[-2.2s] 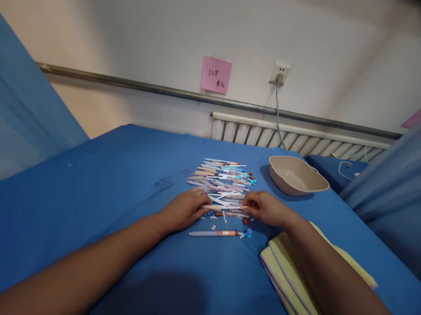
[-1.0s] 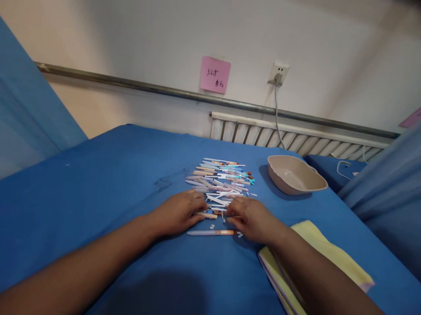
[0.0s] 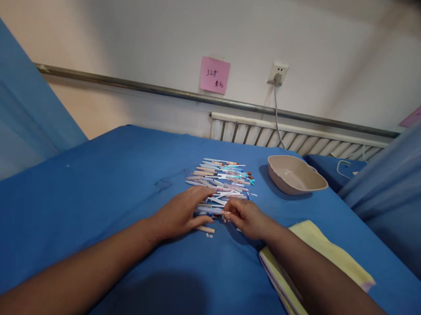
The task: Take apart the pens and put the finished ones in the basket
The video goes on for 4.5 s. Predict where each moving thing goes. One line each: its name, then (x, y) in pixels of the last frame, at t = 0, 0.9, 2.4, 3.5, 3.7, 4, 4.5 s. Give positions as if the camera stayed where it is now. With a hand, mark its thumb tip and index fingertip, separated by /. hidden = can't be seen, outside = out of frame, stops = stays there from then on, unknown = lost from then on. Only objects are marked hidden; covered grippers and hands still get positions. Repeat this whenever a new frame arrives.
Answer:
light blue pen barrel: (209, 210) (198, 211) (199, 220) stops
orange patterned pen top: (228, 214) (234, 219) stops
left hand: (212, 216)/(216, 201) (201, 201)/(205, 197) (200, 212)/(196, 216) (187, 202)/(187, 204) (185, 204)/(185, 206) (189, 211)/(189, 212) (183, 191)/(182, 185)
right hand: (226, 215)/(226, 216) (235, 212)/(233, 212) (238, 205)/(238, 208) (261, 204)/(262, 211) (258, 206)/(260, 212) (257, 209)/(258, 213) (253, 218)/(252, 217)

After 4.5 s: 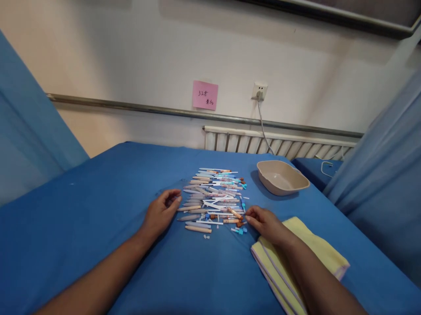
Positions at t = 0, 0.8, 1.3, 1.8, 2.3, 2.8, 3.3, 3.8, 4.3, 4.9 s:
beige plastic basket: (282, 178) (282, 178) (282, 178) (282, 178) (282, 178) (282, 178) (282, 178) (282, 178) (279, 182) (279, 186)
left hand: (183, 199)/(181, 194) (195, 202)/(193, 194) (196, 202)/(194, 196) (219, 182)/(212, 189) (155, 127)/(176, 157) (168, 129)/(181, 156) (178, 131)/(187, 158) (193, 171)/(189, 186) (196, 201)/(191, 210) (199, 209)/(195, 216)
right hand: (246, 218)/(246, 218) (236, 233)/(238, 223) (256, 222)/(257, 224) (245, 190)/(249, 195) (293, 142)/(265, 159) (284, 138)/(263, 155) (280, 138)/(260, 156) (266, 178)/(268, 171) (272, 196)/(275, 202) (221, 211)/(216, 207)

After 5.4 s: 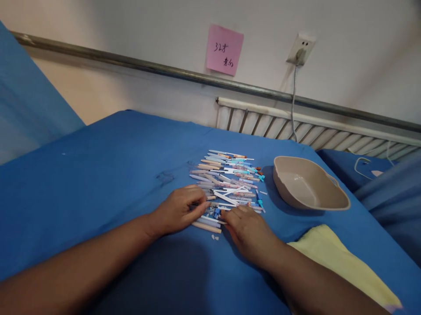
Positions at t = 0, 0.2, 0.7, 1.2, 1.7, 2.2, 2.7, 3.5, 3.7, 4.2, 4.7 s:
white pen refill: (214, 220) (214, 220) (213, 223) (216, 222) (223, 221) (243, 208) (262, 195) (257, 198) (258, 198) (256, 200) (254, 201)
left hand: (208, 205)/(204, 211) (208, 204)/(204, 210) (208, 204)/(204, 210) (206, 200)/(202, 207) (207, 203)/(206, 205) (224, 217)/(225, 217) (229, 216)/(232, 215) (228, 215)/(227, 216) (228, 216)/(229, 215) (230, 213)/(225, 215) (226, 214)/(227, 214)
right hand: (228, 225)/(220, 219) (227, 225)/(221, 218) (226, 227)/(221, 222) (231, 228)/(220, 218) (237, 219)/(230, 219) (240, 205)/(239, 207) (253, 188)/(248, 194) (248, 192)/(245, 198) (248, 193)/(245, 198) stops

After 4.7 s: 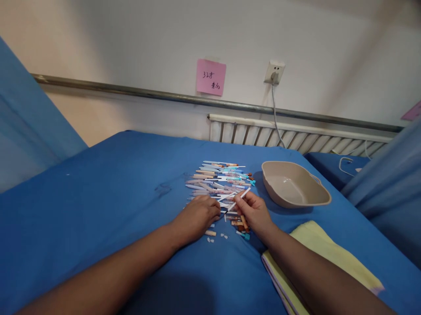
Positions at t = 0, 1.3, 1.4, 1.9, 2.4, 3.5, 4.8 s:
white pen refill: (239, 199) (243, 195) (244, 195) (243, 196) (239, 199) (234, 205) (225, 201)
left hand: (220, 218)/(222, 218) (216, 211)/(217, 214) (216, 212)/(217, 214) (217, 213)/(218, 216) (217, 213)/(217, 216) (216, 211)/(214, 210) (208, 234)/(205, 236)
right hand: (235, 197)/(235, 202) (241, 193)/(240, 198) (241, 193)/(240, 198) (240, 193)/(240, 198) (236, 197)/(236, 201) (231, 205)/(230, 208) (233, 202)/(232, 203)

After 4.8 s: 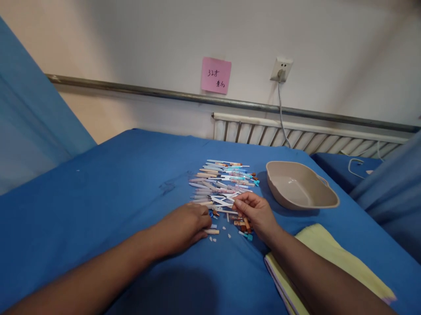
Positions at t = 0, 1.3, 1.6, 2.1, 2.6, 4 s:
peach pen barrel: (210, 231) (203, 197) (204, 197) (207, 202) (221, 224) (213, 213)
white pen refill: (228, 200) (229, 201) (228, 202) (225, 206) (241, 226) (224, 192)
left hand: (211, 232)/(207, 234) (202, 199)/(205, 200) (203, 201)/(205, 200) (205, 205)/(209, 205) (225, 229)/(227, 230) (219, 210)/(221, 212)
right hand: (236, 202)/(235, 203) (234, 203)/(235, 204) (234, 203)/(234, 205) (230, 208)/(230, 209) (241, 202)/(227, 203) (242, 223)/(246, 222)

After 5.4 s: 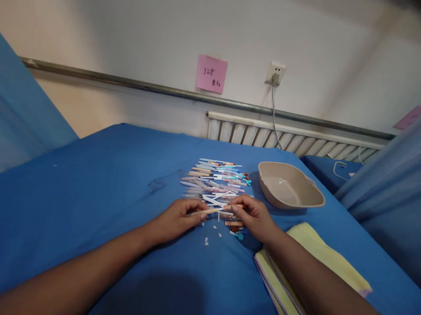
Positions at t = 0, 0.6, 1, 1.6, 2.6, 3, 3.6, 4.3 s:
peach patterned pen top: (231, 207) (229, 214) (229, 217) (231, 215) (231, 214) (230, 216) (222, 203) (224, 207)
teal pen plunger: (237, 235) (237, 235) (237, 235) (237, 235) (237, 235) (237, 235) (236, 233) (241, 202)
left hand: (208, 216)/(210, 219) (210, 219)/(212, 222) (213, 222)/(212, 221) (210, 210)/(208, 211) (210, 214)/(209, 207) (214, 223)/(215, 221) (214, 222)/(212, 220) (213, 221)/(211, 220)
right hand: (233, 208)/(230, 209) (228, 218)/(226, 217) (227, 221)/(222, 219) (228, 219)/(223, 217) (228, 218)/(224, 217) (226, 221)/(224, 218) (242, 237)/(241, 234) (244, 204)/(242, 201)

